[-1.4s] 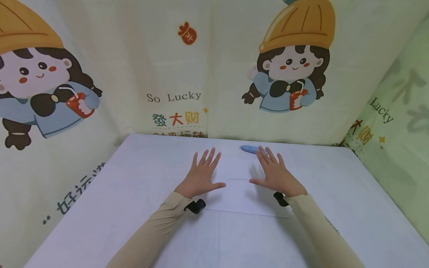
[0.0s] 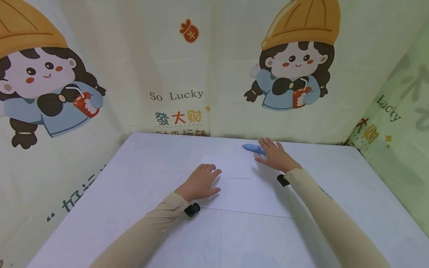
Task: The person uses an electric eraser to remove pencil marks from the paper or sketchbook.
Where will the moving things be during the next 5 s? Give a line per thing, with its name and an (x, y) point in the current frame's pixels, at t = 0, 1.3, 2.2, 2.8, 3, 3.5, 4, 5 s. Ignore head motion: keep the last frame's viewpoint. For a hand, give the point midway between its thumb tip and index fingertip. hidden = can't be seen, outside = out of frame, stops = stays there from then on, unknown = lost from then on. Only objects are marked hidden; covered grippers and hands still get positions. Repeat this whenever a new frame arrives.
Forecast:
blue electric eraser: (257, 150) (256, 149) (255, 149) (254, 148) (254, 149) (255, 147) (255, 155) (259, 164)
left hand: (220, 182) (219, 186) (218, 187) (218, 188) (218, 188) (217, 185) (216, 186) (216, 194)
right hand: (259, 150) (257, 149) (258, 151) (259, 150) (260, 150) (261, 148) (262, 158) (261, 167)

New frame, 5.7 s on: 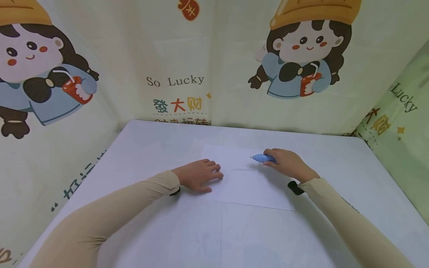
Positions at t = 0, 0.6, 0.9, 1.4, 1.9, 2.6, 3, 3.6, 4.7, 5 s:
left hand: (217, 185) (216, 180) (215, 179) (215, 179) (216, 180) (218, 177) stops

